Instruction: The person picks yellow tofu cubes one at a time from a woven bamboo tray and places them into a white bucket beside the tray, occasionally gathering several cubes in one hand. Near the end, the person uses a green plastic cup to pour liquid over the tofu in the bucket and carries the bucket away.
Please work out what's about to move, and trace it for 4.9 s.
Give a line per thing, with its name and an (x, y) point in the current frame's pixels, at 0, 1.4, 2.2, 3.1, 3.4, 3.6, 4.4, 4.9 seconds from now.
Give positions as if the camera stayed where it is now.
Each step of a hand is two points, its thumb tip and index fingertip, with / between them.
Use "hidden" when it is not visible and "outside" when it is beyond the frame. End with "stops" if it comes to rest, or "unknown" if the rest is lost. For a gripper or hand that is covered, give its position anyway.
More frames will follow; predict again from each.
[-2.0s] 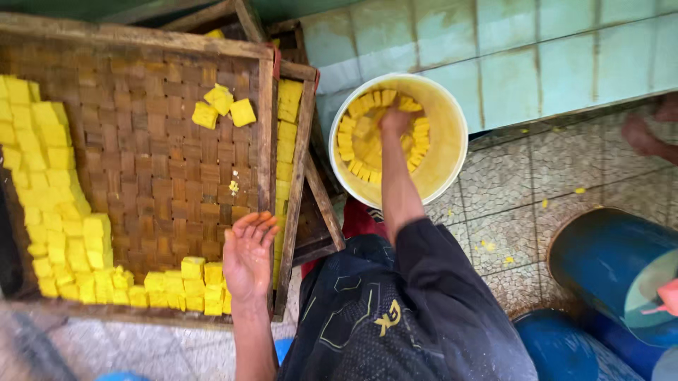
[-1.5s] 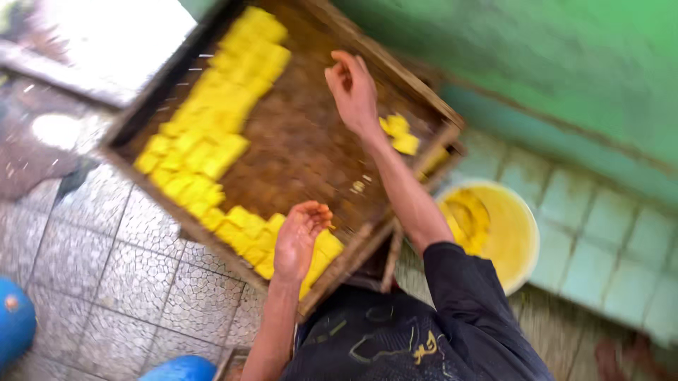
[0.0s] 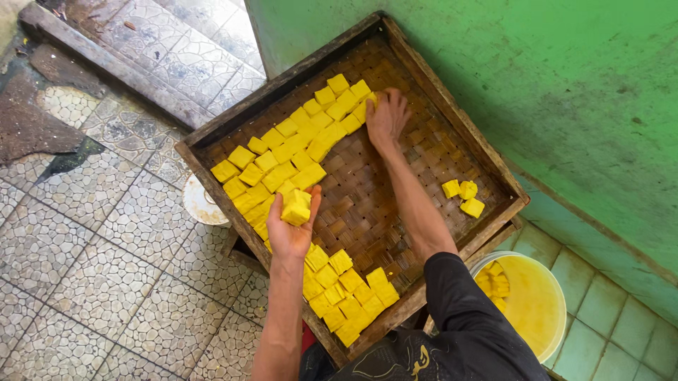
stack of yellow tofu cubes: (297, 206) (410, 276) hidden hidden hidden hidden hidden hidden
stack of yellow tofu cubes: hidden hidden hidden (339, 114) (319, 119) (287, 176) (283, 222) (276, 204)
left hand: (279, 195)/(298, 186) (401, 257)/(415, 236) (387, 275)/(392, 263) (300, 222)/(313, 214) (282, 177)/(291, 169) (273, 169)/(282, 162) (258, 216)/(280, 206) (237, 209)/(271, 188)
right hand: (368, 93)/(378, 85) (409, 284)/(422, 248) (490, 265)/(487, 263) (335, 115)/(345, 104) (310, 129)/(318, 108) (298, 137)/(297, 117) (311, 95)/(324, 92) (294, 208)/(292, 177)

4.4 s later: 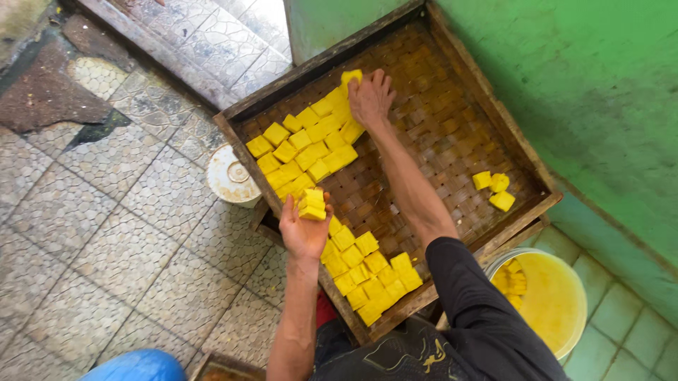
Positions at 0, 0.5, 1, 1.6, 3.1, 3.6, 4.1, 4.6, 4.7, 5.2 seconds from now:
stack of yellow tofu cubes: (311, 204) (306, 186) (434, 271) (482, 293) hidden hidden hidden hidden hidden hidden
stack of yellow tofu cubes: hidden hidden hidden hidden (332, 117) (384, 225) (498, 290) hidden hidden hidden
left hand: (287, 197)/(309, 188) (269, 188)/(302, 169) (431, 254)/(441, 231) (422, 271)/(424, 260) (312, 205)/(324, 197) (380, 206)/(396, 190) (468, 270)/(472, 265) (379, 226)/(390, 220) (358, 210)/(373, 204) (312, 180)/(329, 172)
right hand: (347, 78)/(359, 76) (327, 190)/(328, 158) (438, 270)/(453, 247) (455, 290)/(482, 277) (328, 118)/(341, 99) (379, 245)/(396, 208) (487, 289)/(506, 281) (513, 247)/(520, 241) (477, 210)/(482, 203) (352, 120)/(359, 107)

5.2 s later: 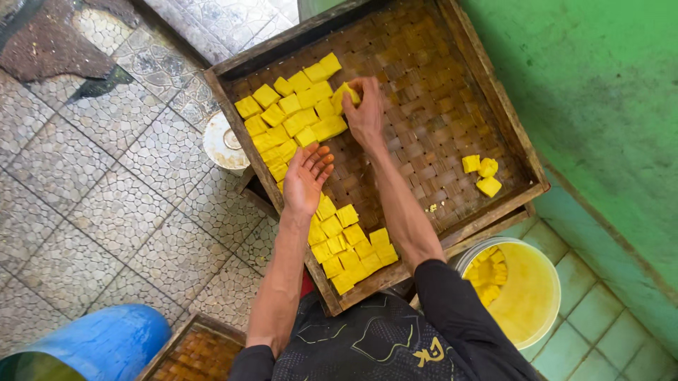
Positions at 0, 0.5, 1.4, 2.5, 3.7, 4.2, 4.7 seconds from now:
stack of yellow tofu cubes: (345, 97) (348, 93) (284, 143) (281, 151) hidden hidden hidden
left hand: (298, 151)/(317, 145) (288, 144)/(303, 138) (271, 128)/(288, 122) (250, 140)/(272, 124) (399, 201)/(402, 193) (338, 225)/(355, 212) (318, 224)/(318, 205)
right hand: (344, 93)/(352, 81) (348, 95)/(356, 83) (313, 65)/(321, 50) (286, 169)/(288, 133) (467, 272)/(484, 260) (376, 244)/(386, 231) (358, 249)/(373, 229)

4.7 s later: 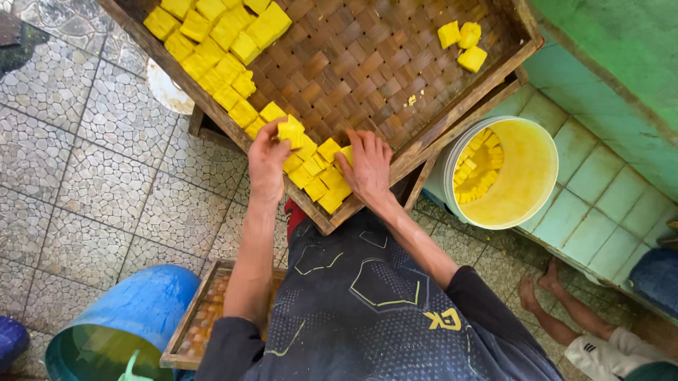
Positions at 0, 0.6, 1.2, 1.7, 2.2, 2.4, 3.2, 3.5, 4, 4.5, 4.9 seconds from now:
stack of yellow tofu cubes: (290, 129) (286, 144) (456, 174) hidden hidden hidden hidden hidden hidden hidden hidden
stack of yellow tofu cubes: hidden hidden hidden hidden hidden hidden (302, 148) (317, 139) (270, 131) (222, 129) (216, 130)
left hand: (289, 141)/(284, 120) (281, 154)/(277, 131) (405, 177)/(414, 157) (368, 176)/(370, 163) (331, 168)/(342, 152) (329, 174)/(338, 159) (307, 158)/(302, 140) (315, 145)/(316, 133) (251, 118)/(264, 106) (195, 122)/(203, 104) (190, 120)/(200, 103)
right hand: (340, 158)/(351, 133) (319, 165)/(324, 141) (440, 184)/(459, 162) (468, 156)/(479, 134) (365, 168)/(372, 152) (361, 173)/(368, 156) (340, 182)/(344, 142) (333, 177)/(325, 135) (268, 37)/(270, 6) outside outside

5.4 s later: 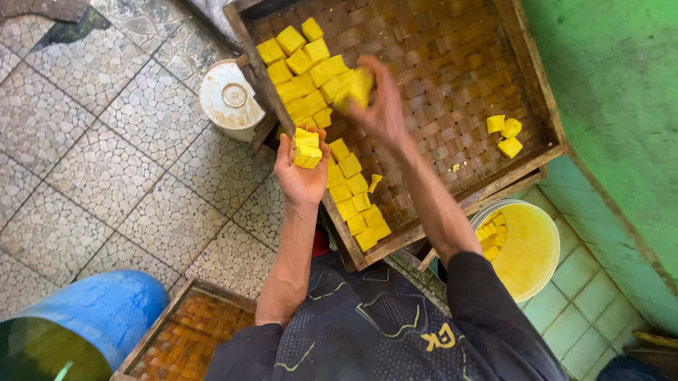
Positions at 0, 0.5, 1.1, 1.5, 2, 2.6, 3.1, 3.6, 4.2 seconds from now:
stack of yellow tofu cubes: (306, 148) (400, 171) (484, 255) (489, 250) hidden hidden hidden hidden hidden
yellow tofu cube: hidden hidden hidden hidden hidden (486, 194) (475, 255) hidden hidden
left hand: (281, 137)/(301, 129) (387, 154)/(412, 141) (438, 230)/(439, 218) (406, 214)/(409, 202) (374, 182)/(379, 171) (345, 198)/(353, 189) (386, 213)/(389, 205) (373, 201)/(380, 195) (302, 184)/(309, 175)
right hand: (350, 103)/(363, 63) (381, 188)/(416, 150) (476, 248)/(492, 250) (486, 246)/(500, 242) (393, 121)/(396, 108) (484, 194)/(495, 182) (473, 254)/(477, 254) (512, 227)/(515, 223) (329, 82)/(340, 71)

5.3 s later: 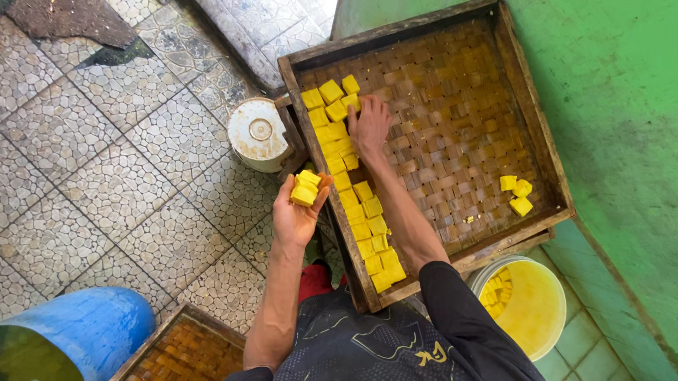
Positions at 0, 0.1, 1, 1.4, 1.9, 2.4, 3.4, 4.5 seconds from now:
stack of yellow tofu cubes: (305, 188) (304, 190) (290, 168) (339, 189) (488, 304) hidden hidden hidden
stack of yellow tofu cubes: hidden hidden hidden hidden hidden hidden (320, 122) (293, 168)
left hand: (289, 176)/(309, 172) (287, 179)/(307, 174) (269, 164)/(284, 151) (302, 168)/(343, 157) (460, 282)/(464, 269) (358, 175)/(355, 163) (313, 128)/(310, 119) (272, 158)/(291, 144)
right hand: (352, 102)/(362, 95) (348, 103)/(357, 96) (318, 106)/(330, 83) (342, 224)/(361, 172) (493, 302)/(509, 303) (492, 273)/(499, 258) (345, 151)/(342, 134) (328, 147)/(324, 130)

